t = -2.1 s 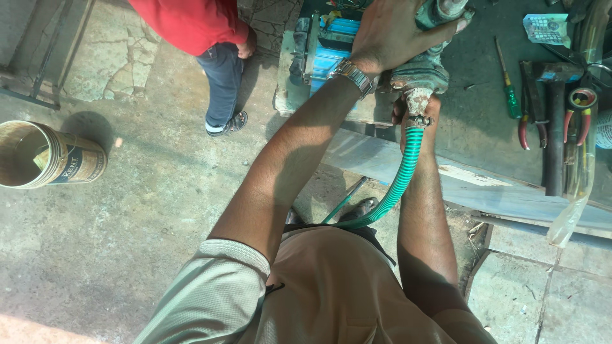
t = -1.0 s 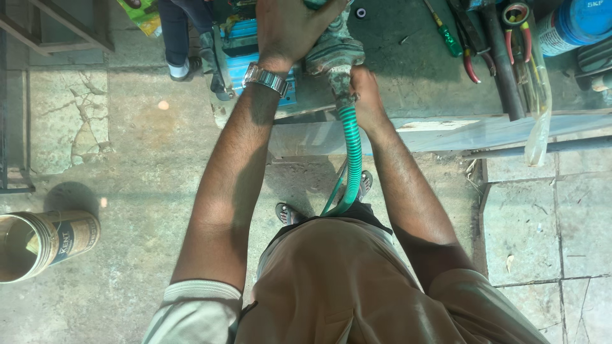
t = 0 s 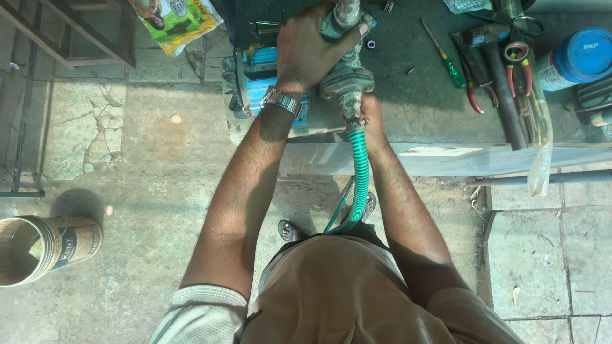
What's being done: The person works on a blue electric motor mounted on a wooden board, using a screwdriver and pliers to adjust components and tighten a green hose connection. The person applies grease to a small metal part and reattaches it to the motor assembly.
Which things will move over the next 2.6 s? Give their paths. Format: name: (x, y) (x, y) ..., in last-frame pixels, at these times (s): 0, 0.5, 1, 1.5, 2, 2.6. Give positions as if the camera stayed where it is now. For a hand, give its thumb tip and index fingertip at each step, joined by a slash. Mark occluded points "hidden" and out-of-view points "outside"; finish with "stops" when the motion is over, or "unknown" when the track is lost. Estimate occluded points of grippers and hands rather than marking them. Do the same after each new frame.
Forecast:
right hand: (346, 107)/(344, 110) (348, 105)/(346, 103) (345, 97)/(344, 103) (346, 106)/(344, 106) (353, 99)/(347, 107) (403, 88)/(409, 78)

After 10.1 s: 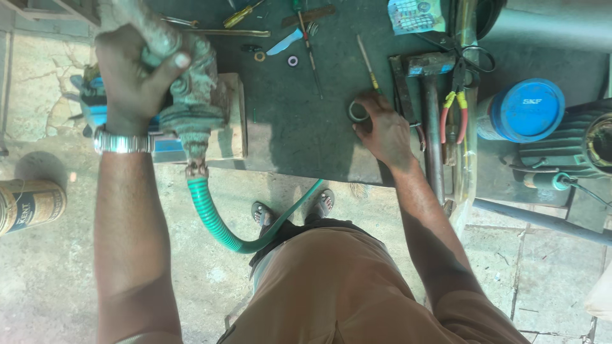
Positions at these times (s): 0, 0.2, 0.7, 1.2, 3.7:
pliers with red and yellow handles: (456, 103) (456, 97) (456, 81) (316, 159) (270, 101)
left hand: (187, 55)/(180, 45) (182, 72)/(176, 55) (189, 70)/(175, 55) (188, 69)/(174, 49) unknown
right hand: (360, 123)/(365, 101) (422, 98)/(432, 84) (447, 90)/(459, 71) (310, 165)/(301, 138) (283, 97)/(275, 82)

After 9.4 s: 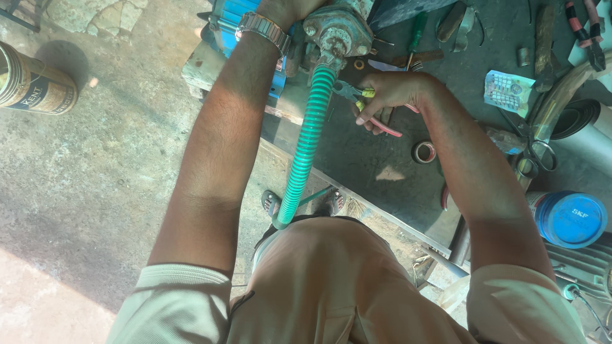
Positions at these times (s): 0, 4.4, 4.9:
right hand: (360, 121)/(359, 114) (376, 104)/(381, 74) (379, 99)/(380, 71)

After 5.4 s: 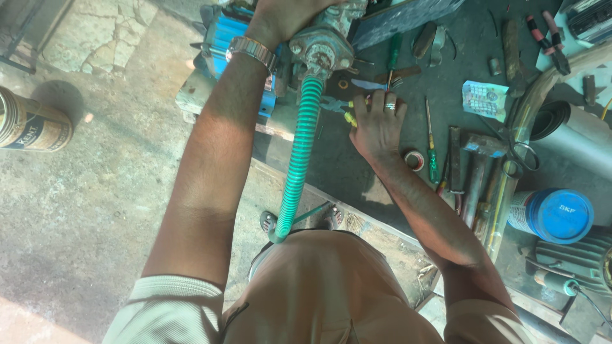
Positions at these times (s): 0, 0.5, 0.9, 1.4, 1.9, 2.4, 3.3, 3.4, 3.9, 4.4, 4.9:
blue electric motor pump with green hose: hidden (289, 44) (285, 44) (282, 47) (282, 65) (302, 89) (313, 88) (312, 86) (311, 85) (303, 95) (294, 95)
pliers with red and yellow handles: (351, 112) (349, 113) (349, 106) (352, 109) (334, 137) (337, 132) (333, 121) (337, 119) (369, 128) stops
right hand: (359, 123)/(360, 99) (358, 130)/(351, 101) (367, 125)/(350, 124) (356, 127)/(345, 112) (342, 139)/(327, 137) (350, 135)/(336, 134) (366, 129)/(364, 111) (372, 124)/(369, 110) (349, 124)/(353, 111) (327, 119)/(324, 111) (319, 122)/(320, 113)

